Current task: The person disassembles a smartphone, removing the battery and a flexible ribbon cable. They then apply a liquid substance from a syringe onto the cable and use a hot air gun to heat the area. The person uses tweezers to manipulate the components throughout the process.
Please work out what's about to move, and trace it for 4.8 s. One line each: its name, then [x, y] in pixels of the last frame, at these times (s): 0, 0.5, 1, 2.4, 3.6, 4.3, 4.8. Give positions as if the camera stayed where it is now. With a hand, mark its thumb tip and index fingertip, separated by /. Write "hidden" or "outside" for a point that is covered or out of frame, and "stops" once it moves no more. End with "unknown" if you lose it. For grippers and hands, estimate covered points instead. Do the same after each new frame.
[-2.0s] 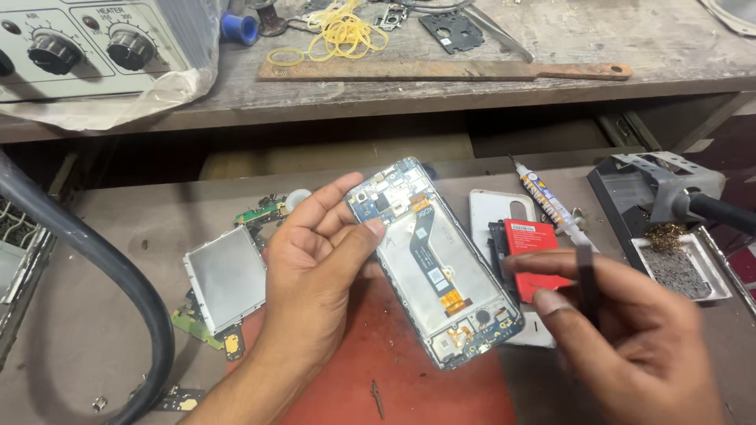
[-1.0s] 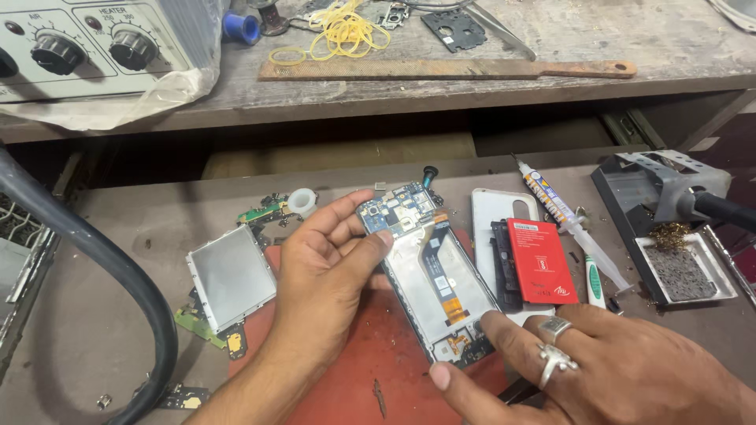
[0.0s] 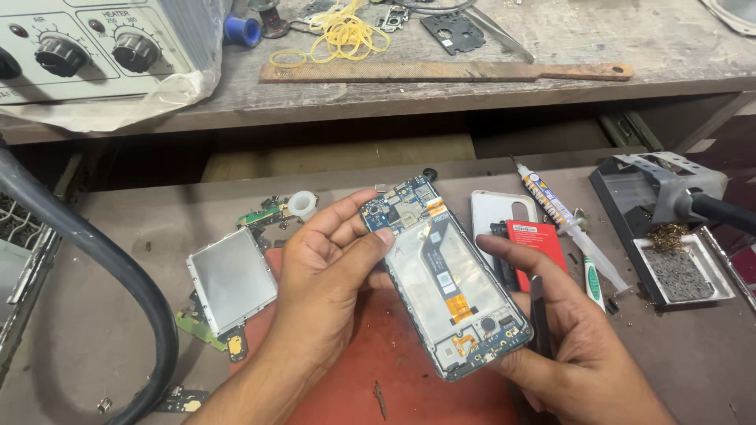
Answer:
opened smartphone chassis: [444, 277] [442, 275] [438, 273] [418, 246] [553, 254] [511, 251] [511, 251]
orange and black ribbon cable: [439, 268] [439, 268] [439, 268] [574, 252] [611, 241] [440, 301] [419, 321]
metal tweezers: [540, 321] [556, 331] [564, 333] [663, 299] [707, 288] [470, 390] [508, 281]
left hand: [383, 233]/[380, 192] [381, 232]/[378, 190] [383, 237]/[373, 190] [359, 219]/[339, 170] [517, 196]/[508, 167] [454, 259]/[452, 283] [415, 346]/[412, 349]
right hand: [485, 357]/[485, 247] [530, 361]/[482, 301] [518, 331]/[504, 309] [645, 284]/[628, 274] [648, 281]/[646, 262] [476, 364]/[461, 333] [471, 305]/[460, 283]

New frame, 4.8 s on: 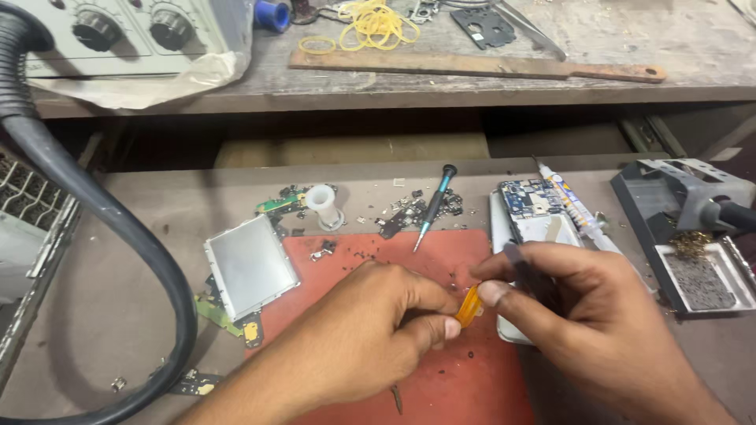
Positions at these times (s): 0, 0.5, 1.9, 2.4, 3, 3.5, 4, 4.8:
orange and black ribbon cable: [469, 307] [417, 311] [414, 320] [423, 321] [424, 322] [421, 311] [423, 315] [419, 323]
metal tweezers: [532, 277] [529, 302] [473, 378] [497, 361] [503, 367] [522, 356] [551, 368] [598, 367]
left hand: [436, 337]/[432, 340] [357, 295]/[374, 283] [415, 315]/[394, 265] [412, 338]/[410, 279] [394, 352]/[400, 294] [419, 367]/[437, 311] [399, 357]/[418, 324] [384, 359]/[404, 319]
right hand: [493, 299]/[482, 277] [496, 311]/[494, 294] [479, 386]/[466, 352] [488, 368]/[489, 335] [492, 360]/[501, 337] [568, 363]/[555, 352] [600, 387]/[623, 367] [506, 387]/[521, 370]

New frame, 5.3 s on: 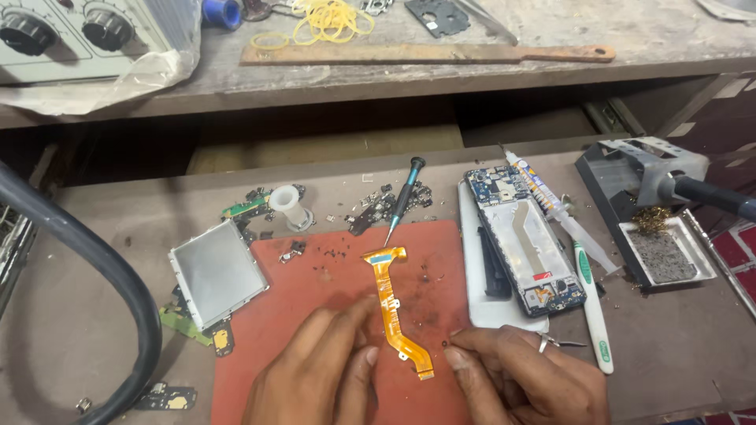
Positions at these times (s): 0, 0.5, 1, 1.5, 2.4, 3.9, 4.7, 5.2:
left hand: [365, 355]/[370, 302] [366, 347]/[359, 300] [365, 344]/[358, 298] [363, 345]/[356, 297] [358, 348]/[358, 301] [352, 341]/[359, 299] [351, 348]/[358, 302] [355, 345]/[355, 296]

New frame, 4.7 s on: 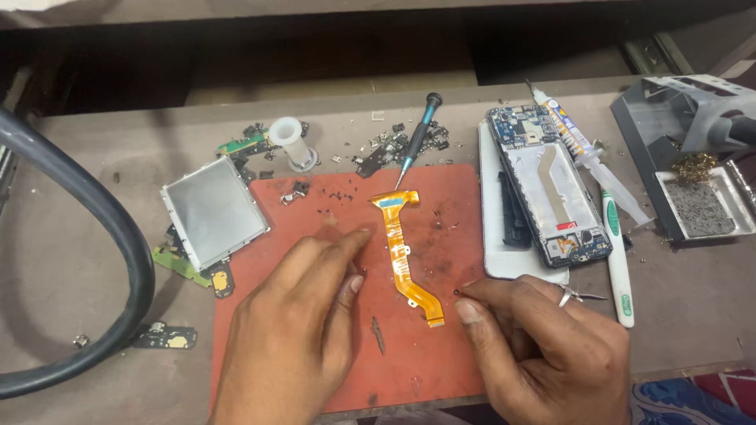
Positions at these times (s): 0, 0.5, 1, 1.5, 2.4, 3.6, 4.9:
orange and black ribbon cable: [399, 260] [399, 260] [399, 260] [399, 260] [396, 252] [379, 233] [338, 245]
left hand: [353, 282]/[362, 235] [358, 279]/[359, 228] [410, 210]/[414, 130] [418, 223]/[380, 118] [392, 187]/[406, 148] [323, 200]/[326, 172] [467, 295]/[468, 290]
right hand: [471, 301]/[474, 289] [478, 294]/[483, 279] [467, 213]/[479, 143] [444, 218]/[473, 132] [552, 186]/[556, 170] [447, 240]/[444, 232] [631, 211]/[605, 192]

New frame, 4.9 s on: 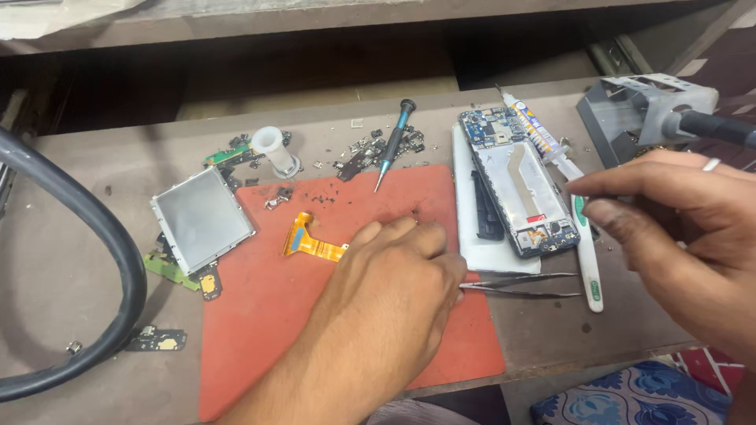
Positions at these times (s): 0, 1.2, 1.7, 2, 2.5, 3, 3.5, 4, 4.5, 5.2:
orange and black ribbon cable: [326, 249] [396, 255] [396, 255] [396, 255] [396, 255] [396, 255] [396, 255] [396, 255] [396, 255] [412, 246]
metal tweezers: [517, 284] [388, 220] [343, 192] [388, 217] [442, 222] [459, 231] stops
labeled plastic syringe: [554, 153] [554, 153] [554, 153] [554, 153] [554, 153] [554, 153] [589, 132] [552, 208] [554, 191] [562, 200]
left hand: [449, 292]/[450, 287] [403, 242]/[410, 225] [353, 197]/[359, 194] [397, 237]/[402, 223] [448, 249]/[433, 173] [407, 281]/[446, 236] [381, 239]/[411, 194] [434, 223]/[503, 154] [462, 245]/[497, 198] [407, 257]/[424, 237]
right hand: [599, 207]/[575, 190] [443, 267]/[450, 218] [520, 239]/[525, 203] [494, 252]/[494, 223] [471, 260]/[477, 226] [544, 209]/[562, 186] [628, 169]/[643, 150] [636, 225]/[640, 208] [520, 207]/[641, 133] [539, 214]/[695, 128]

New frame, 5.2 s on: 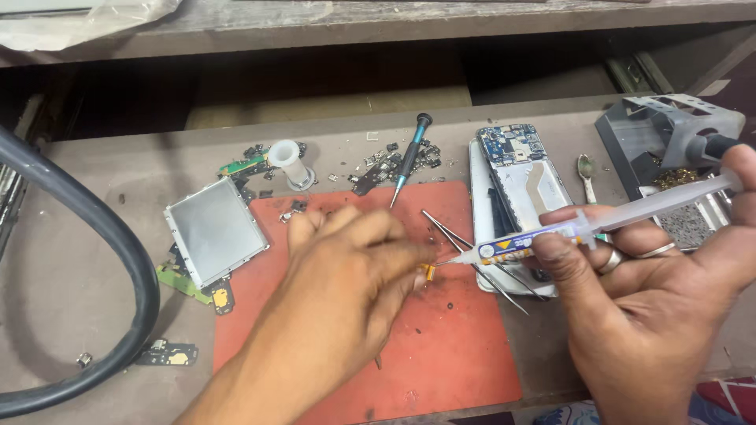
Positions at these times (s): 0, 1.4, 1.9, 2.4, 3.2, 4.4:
labeled plastic syringe: [582, 229] [572, 254] [570, 257] [571, 254] [570, 255] [564, 257]
left hand: [419, 280]/[437, 259] [418, 288]/[429, 275] stops
right hand: [555, 239]/[724, 160] [551, 255]/[701, 203] [554, 260]/[704, 200] [554, 257]/[705, 204] [557, 257]/[706, 198] [551, 263]/[703, 205]

